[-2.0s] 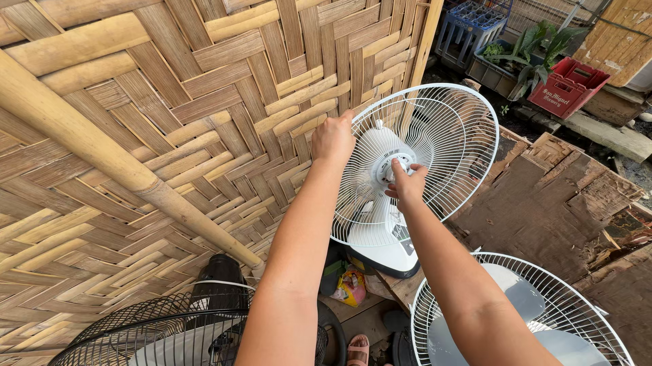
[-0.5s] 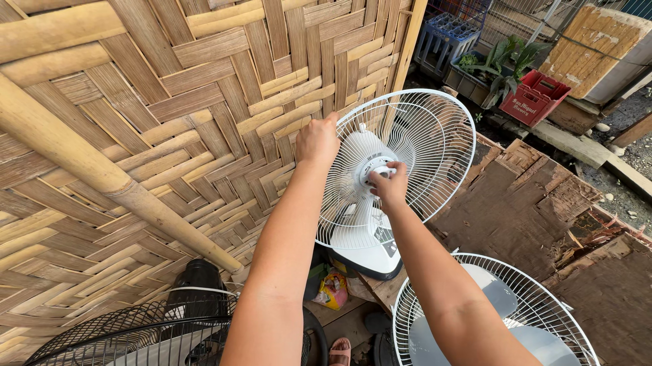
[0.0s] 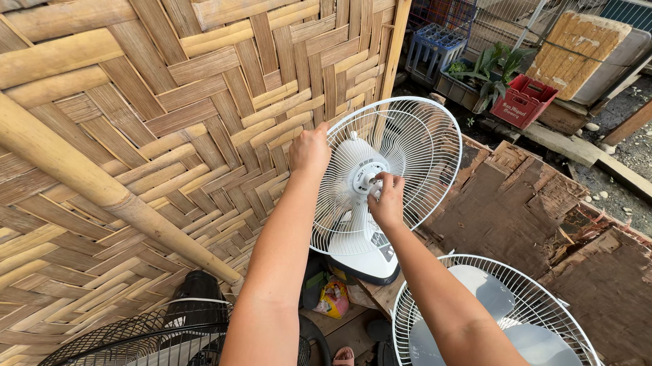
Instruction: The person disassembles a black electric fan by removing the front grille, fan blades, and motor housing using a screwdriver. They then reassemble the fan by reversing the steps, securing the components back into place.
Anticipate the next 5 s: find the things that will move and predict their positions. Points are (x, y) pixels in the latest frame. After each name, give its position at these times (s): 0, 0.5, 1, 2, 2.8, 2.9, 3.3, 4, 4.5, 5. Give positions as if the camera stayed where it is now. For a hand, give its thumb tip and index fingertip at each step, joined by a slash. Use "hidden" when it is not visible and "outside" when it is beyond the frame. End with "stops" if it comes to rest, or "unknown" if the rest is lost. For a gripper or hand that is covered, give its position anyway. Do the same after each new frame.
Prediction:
white wire rear fan grille: (379, 173) (400, 174) (483, 250) (515, 321) (508, 305) (506, 301) (503, 292) (506, 310) stops
white plastic locking nut: (375, 186) (412, 193) (505, 249) (538, 324) (565, 312) (567, 305) (560, 294) (563, 331) stops
left hand: (319, 143)/(326, 131) (326, 141)/(330, 133) (396, 198)/(402, 194) (424, 291)/(425, 289) (421, 280)/(414, 276) (416, 278)/(407, 270) (417, 279)/(407, 265) (417, 270)/(409, 253) (395, 256)/(392, 246) (367, 283)/(365, 269)
right hand: (371, 197)/(378, 177) (397, 198)/(417, 182) (487, 252)/(505, 236) (521, 336)/(521, 311) (550, 325)/(555, 303) (549, 315)/(563, 297) (536, 306)/(570, 291) (494, 303)/(509, 289) (445, 274)/(454, 258) (370, 286)/(364, 267)

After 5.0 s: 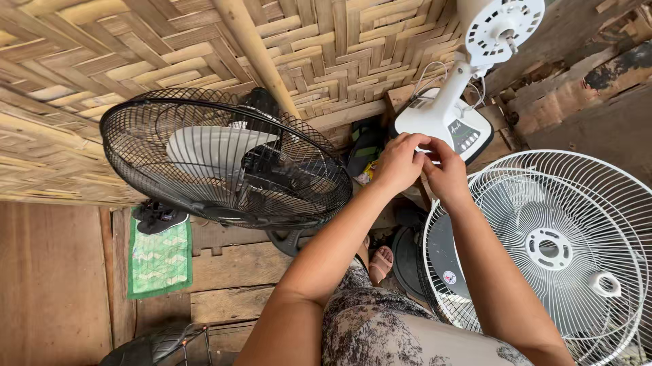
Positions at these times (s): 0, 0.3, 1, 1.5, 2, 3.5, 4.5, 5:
black wire front fan grille: (224, 178) (224, 178) (224, 178) (224, 178) (224, 178) (243, 144) (243, 130) (240, 130)
left hand: (422, 153)/(426, 140) (395, 139)/(398, 125) (236, 184)/(242, 178) (174, 185)/(176, 183) (184, 171)/(184, 169) (216, 64)/(204, 7) (292, 61)/(288, 46) (285, 55)/(285, 49)
right hand: (422, 159)/(424, 140) (397, 142)/(397, 125) (264, 183)/(269, 180) (233, 186)/(237, 179) (270, 183)/(273, 180) (211, 47)/(222, 24) (327, 58)/(320, 60) (344, 66)/(340, 62)

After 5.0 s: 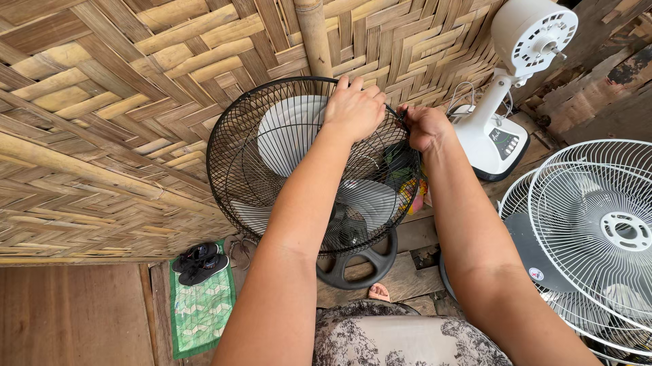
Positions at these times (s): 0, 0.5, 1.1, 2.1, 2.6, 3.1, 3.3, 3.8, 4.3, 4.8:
black wire front fan grille: (311, 175) (311, 176) (297, 183) (288, 184) (288, 181) (283, 187) (283, 185) (296, 182) (306, 178) (304, 180)
left hand: (382, 107)/(378, 102) (384, 106)/(378, 101) (284, 113)/(279, 99) (240, 164)/(245, 167) (241, 168)/(252, 188) (239, 166)/(246, 188) (235, 163)/(240, 189) (235, 161)/(244, 181) (234, 161)/(236, 167) (238, 172)/(248, 179)
right hand: (410, 108)/(408, 106) (413, 107)/(410, 106) (365, 104)/(371, 81) (236, 192)/(225, 177) (242, 210)/(227, 194) (242, 204)/(223, 183) (239, 206)/(221, 177) (244, 211)/(218, 177) (249, 213)/(222, 182) (250, 209)/(222, 180)

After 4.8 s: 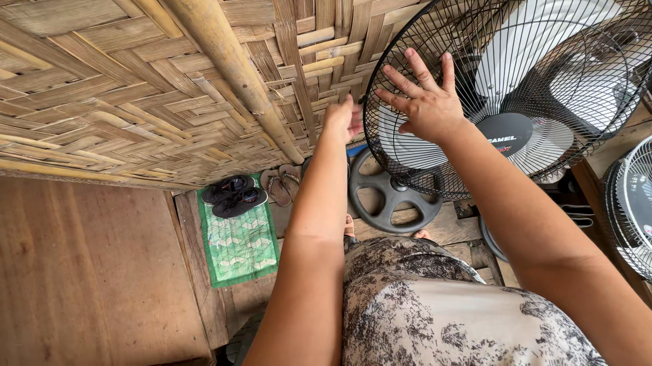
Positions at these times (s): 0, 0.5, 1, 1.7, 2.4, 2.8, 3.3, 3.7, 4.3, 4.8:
black wire front fan grille: (504, 104) (503, 110) (503, 97) (486, 85) (477, 87) (459, 95) (440, 113) (426, 120) (424, 122) (428, 116)
left hand: (350, 95)/(354, 108) (345, 91)/(355, 94) (362, 133)/(363, 125) (398, 175)/(402, 170) (382, 163)/(383, 160) (396, 179)/(399, 171) (458, 178)/(453, 185) (466, 182)/(472, 182) (470, 184)/(470, 188) (470, 181)/(480, 181)
right hand: (401, 135)/(377, 94) (407, 137)/(382, 99) (445, 156)/(416, 130) (465, 184)/(438, 174) (462, 183)/(431, 172) (475, 191)/(450, 176) (509, 181)/(507, 173) (520, 166)/(509, 169) (511, 166)/(509, 170) (517, 184)/(511, 174)

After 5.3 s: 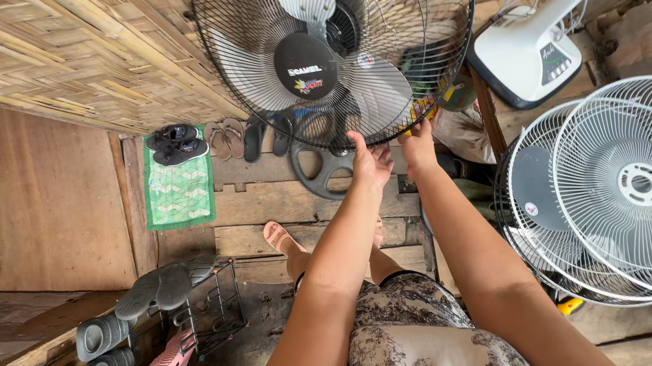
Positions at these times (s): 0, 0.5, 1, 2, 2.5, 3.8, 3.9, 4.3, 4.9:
black wire front fan grille: (321, 63) (324, 38) (315, 35) (339, 63) (342, 55) (369, 84) (385, 107) (424, 198) (456, 290)
left hand: (348, 133)/(380, 143) (304, 101)/(281, 119) (271, 58)/(240, 74) (218, 10)/(237, 43) outside/(231, 20) outside outside (392, 36)/(364, 69) (419, 138)/(415, 158)
right hand: (400, 135)/(416, 116) (401, 118)/(418, 110) (393, 96)/(423, 92) (450, 97)/(463, 126) (445, 96)/(460, 128) (438, 167)/(420, 172) (444, 191)/(425, 200) (447, 301)/(435, 271) outside

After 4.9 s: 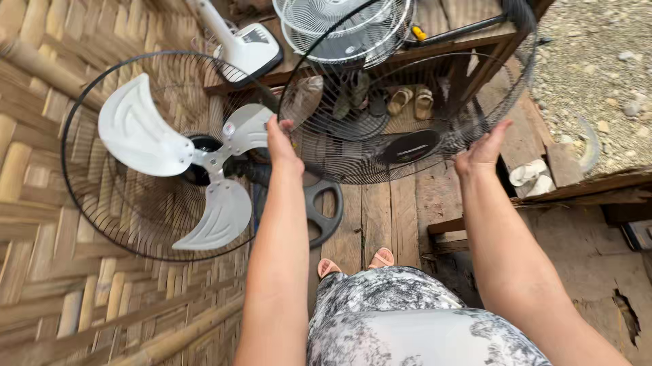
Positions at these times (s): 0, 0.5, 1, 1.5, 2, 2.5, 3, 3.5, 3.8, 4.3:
black wire front fan grille: (407, 107) (444, 130) (436, 132) (437, 136) (532, 179) (551, 232) (553, 248) (551, 253) (555, 260) (555, 260)
left hand: (273, 114)/(290, 120) (343, 144)/(329, 136) (362, 159)/(357, 144) (359, 168)/(349, 148) (435, 187)/(437, 159) (483, 205)/(489, 186) (487, 210)/(486, 202) (486, 219)/(475, 209) (503, 208)/(481, 197) (467, 187)/(449, 185)
right hand: (517, 119)/(501, 129) (527, 129)/(497, 108) (515, 161)/(490, 144) (474, 209)/(490, 197) (506, 262)/(521, 252) (502, 291)/(510, 289) (509, 297)/(514, 296) (511, 294)/(539, 328) (516, 273)/(552, 300) (479, 211)/(505, 201)

